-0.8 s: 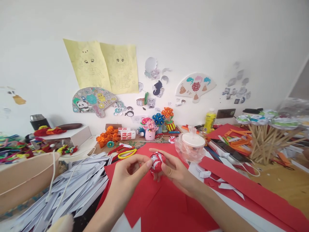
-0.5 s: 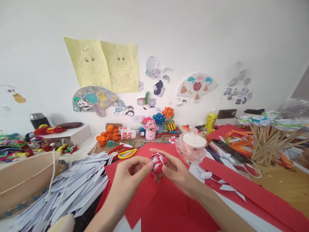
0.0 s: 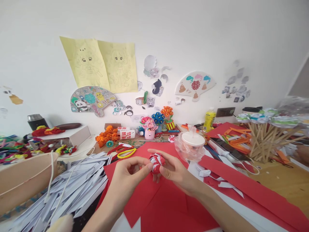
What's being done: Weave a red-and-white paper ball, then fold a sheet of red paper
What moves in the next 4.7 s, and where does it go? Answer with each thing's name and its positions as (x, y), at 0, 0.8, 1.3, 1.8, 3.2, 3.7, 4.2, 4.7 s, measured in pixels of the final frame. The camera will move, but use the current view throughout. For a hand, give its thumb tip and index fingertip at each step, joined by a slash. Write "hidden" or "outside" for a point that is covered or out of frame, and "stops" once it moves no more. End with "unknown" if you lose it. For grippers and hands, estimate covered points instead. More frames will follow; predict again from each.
left hand: (156, 163)/(156, 171) (154, 163)/(152, 170) (148, 162)/(147, 164) (147, 164)/(149, 166) (142, 168)/(145, 170) (150, 161)/(149, 166) (152, 162)/(150, 167) (152, 164)/(152, 169)
right hand: (159, 168)/(150, 154) (154, 178)/(151, 154) (165, 164)/(154, 157) (163, 164)/(151, 152) (160, 165)/(157, 154) (165, 159)/(157, 151) stops

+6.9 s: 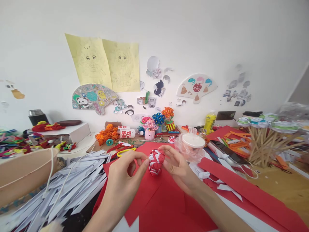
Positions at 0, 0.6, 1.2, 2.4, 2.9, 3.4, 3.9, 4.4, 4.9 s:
left hand: (148, 160)/(146, 163) (147, 163)/(147, 168) (149, 156)/(149, 165) (148, 159)/(147, 167) (148, 164)/(149, 166) (147, 162)/(148, 167) (146, 164)/(147, 167) (144, 165)/(146, 169) (147, 160)/(147, 165)
right hand: (164, 162)/(160, 150) (160, 167)/(160, 153) (162, 167)/(162, 154) (161, 170)/(163, 152) (157, 174)/(161, 148) (159, 181)/(154, 149) (157, 170)/(157, 152) (156, 172)/(158, 154) (160, 171)/(159, 152)

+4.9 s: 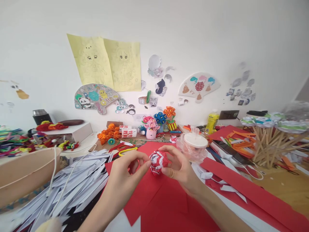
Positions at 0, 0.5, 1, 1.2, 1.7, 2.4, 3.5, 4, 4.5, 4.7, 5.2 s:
left hand: (149, 160)/(149, 165) (149, 163)/(149, 166) (149, 164)/(152, 168) (150, 165)/(152, 168) (150, 165)/(152, 172) (150, 163)/(151, 167) (150, 161)/(151, 165) (151, 163)/(151, 167) (149, 163)/(150, 169) (147, 165)/(149, 170) (151, 162)/(151, 167)
right hand: (162, 171)/(160, 152) (162, 171)/(160, 153) (162, 172)/(159, 153) (162, 171)/(159, 154) (161, 172)/(159, 154) (160, 173)/(160, 153) (161, 173)/(163, 154) (162, 172)/(162, 155) (160, 172)/(161, 156) (157, 175)/(158, 159) (162, 172)/(162, 153)

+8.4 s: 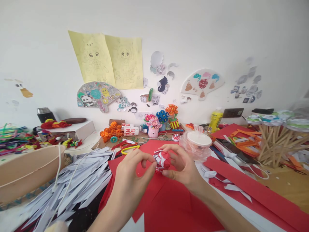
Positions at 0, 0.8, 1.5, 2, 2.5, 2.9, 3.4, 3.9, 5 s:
left hand: (152, 163)/(153, 166) (147, 163)/(150, 165) (154, 161)/(154, 165) (155, 163)/(154, 168) (158, 163)/(157, 170) (158, 163)/(157, 171) (157, 162)/(156, 168) (157, 163)/(156, 171) (154, 162)/(153, 168)
right hand: (163, 174)/(165, 154) (163, 172)/(165, 155) (170, 167)/(165, 152) (169, 167)/(165, 153) (169, 167)/(165, 153) (170, 167)/(165, 153) (169, 169)/(165, 154) (169, 166)/(164, 153) (168, 163)/(165, 149)

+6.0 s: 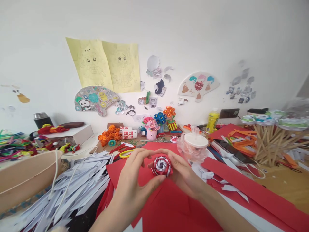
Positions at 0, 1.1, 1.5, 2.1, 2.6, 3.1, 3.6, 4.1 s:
left hand: (161, 174)/(158, 158) (164, 184)/(161, 157) (160, 176)/(158, 158) (159, 177)/(158, 160) (156, 174)/(157, 159) (158, 176)/(157, 160) (160, 177)/(159, 162) (155, 173)/(156, 159)
right hand: (169, 154)/(158, 155) (162, 154)/(151, 164) (163, 154)/(151, 160) (161, 154)/(153, 163) (163, 153)/(153, 157) (163, 154)/(153, 162) (162, 154)/(155, 165) (164, 154)/(156, 164)

